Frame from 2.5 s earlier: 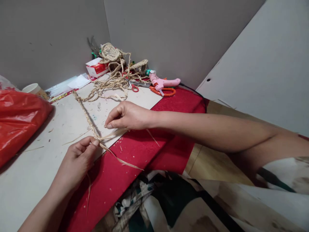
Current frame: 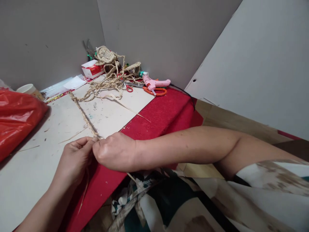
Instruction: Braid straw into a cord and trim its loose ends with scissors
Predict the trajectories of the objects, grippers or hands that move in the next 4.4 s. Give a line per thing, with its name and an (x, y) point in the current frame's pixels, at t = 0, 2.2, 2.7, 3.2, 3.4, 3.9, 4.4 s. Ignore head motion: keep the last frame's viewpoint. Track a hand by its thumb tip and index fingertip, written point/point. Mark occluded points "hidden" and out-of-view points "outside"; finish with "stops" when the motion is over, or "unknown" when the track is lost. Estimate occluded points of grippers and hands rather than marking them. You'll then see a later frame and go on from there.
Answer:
flat straw strip: (123, 106) (123, 106) (123, 106) (123, 106) (123, 106) (121, 120) (118, 138)
left hand: (101, 141)/(96, 149) (95, 139)/(94, 141) unknown
right hand: (100, 149)/(99, 151) (95, 143)/(96, 146) (103, 143)/(107, 148) (106, 141)/(112, 146) (111, 120)/(115, 124) (120, 99)/(118, 101) (107, 138)/(109, 140)

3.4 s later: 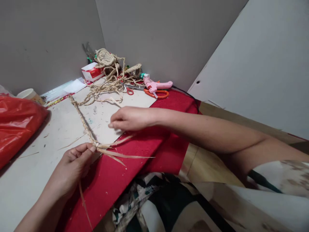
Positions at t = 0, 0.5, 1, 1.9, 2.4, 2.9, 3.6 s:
flat straw strip: (118, 105) (118, 122) (118, 145) (133, 146) (141, 146) (113, 187) (97, 188)
right hand: (111, 126)/(115, 129) (121, 103)/(118, 105) (107, 145)/(109, 146) (102, 146)/(107, 148) (101, 148)/(105, 151) (98, 150)/(102, 154) (99, 155)/(101, 157)

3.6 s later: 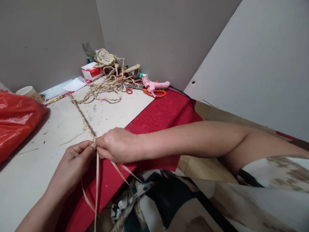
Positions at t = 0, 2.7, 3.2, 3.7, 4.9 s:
left hand: (102, 148)/(98, 155) (107, 161)/(106, 161) unknown
right hand: (99, 151)/(100, 153) (97, 149)/(105, 149) (100, 148)/(104, 151) (104, 144)/(108, 151) (107, 169)/(119, 168)

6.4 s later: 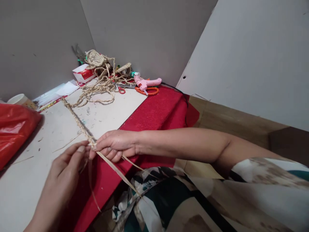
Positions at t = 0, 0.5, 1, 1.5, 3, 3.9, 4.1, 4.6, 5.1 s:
left hand: (88, 148)/(91, 148) (101, 150)/(101, 159) (100, 150)/(98, 159) unknown
right hand: (93, 152)/(93, 157) (103, 151)/(105, 157) (102, 161)/(106, 165) (94, 148)/(104, 150) (93, 155)/(102, 159) (103, 151)/(106, 158) (102, 150)/(105, 154) (105, 167)/(105, 166) (93, 147)/(104, 154)

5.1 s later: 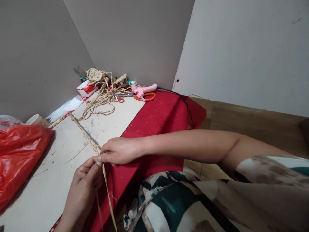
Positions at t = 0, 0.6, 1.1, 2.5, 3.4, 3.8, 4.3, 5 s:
left hand: (104, 161)/(104, 164) (102, 169)/(103, 177) (98, 166)/(101, 171) (109, 161)/(109, 168) (109, 166)/(110, 171) (117, 180)/(117, 179) (108, 161)/(109, 162) (110, 161)/(109, 170)
right hand: (98, 157)/(109, 163) (103, 159)/(109, 167) (106, 160)/(106, 166) (119, 181)/(120, 184) (105, 159)/(113, 167) (106, 163)/(108, 170) (108, 164)/(110, 171) (112, 167)/(115, 172)

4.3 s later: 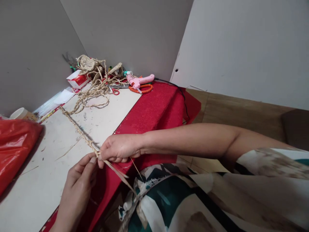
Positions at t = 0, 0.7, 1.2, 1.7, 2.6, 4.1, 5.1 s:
left hand: (100, 158)/(102, 159) (102, 158)/(102, 167) (103, 160)/(102, 165) (104, 162)/(106, 163) (101, 178)/(99, 176) (105, 157)/(104, 165) (102, 171)/(100, 180)
right hand: (100, 161)/(102, 168) (105, 164)/(108, 169) (102, 172)/(113, 168) (98, 161)/(111, 163) (100, 158)/(102, 163) (108, 176)/(120, 174) (98, 162)/(104, 170)

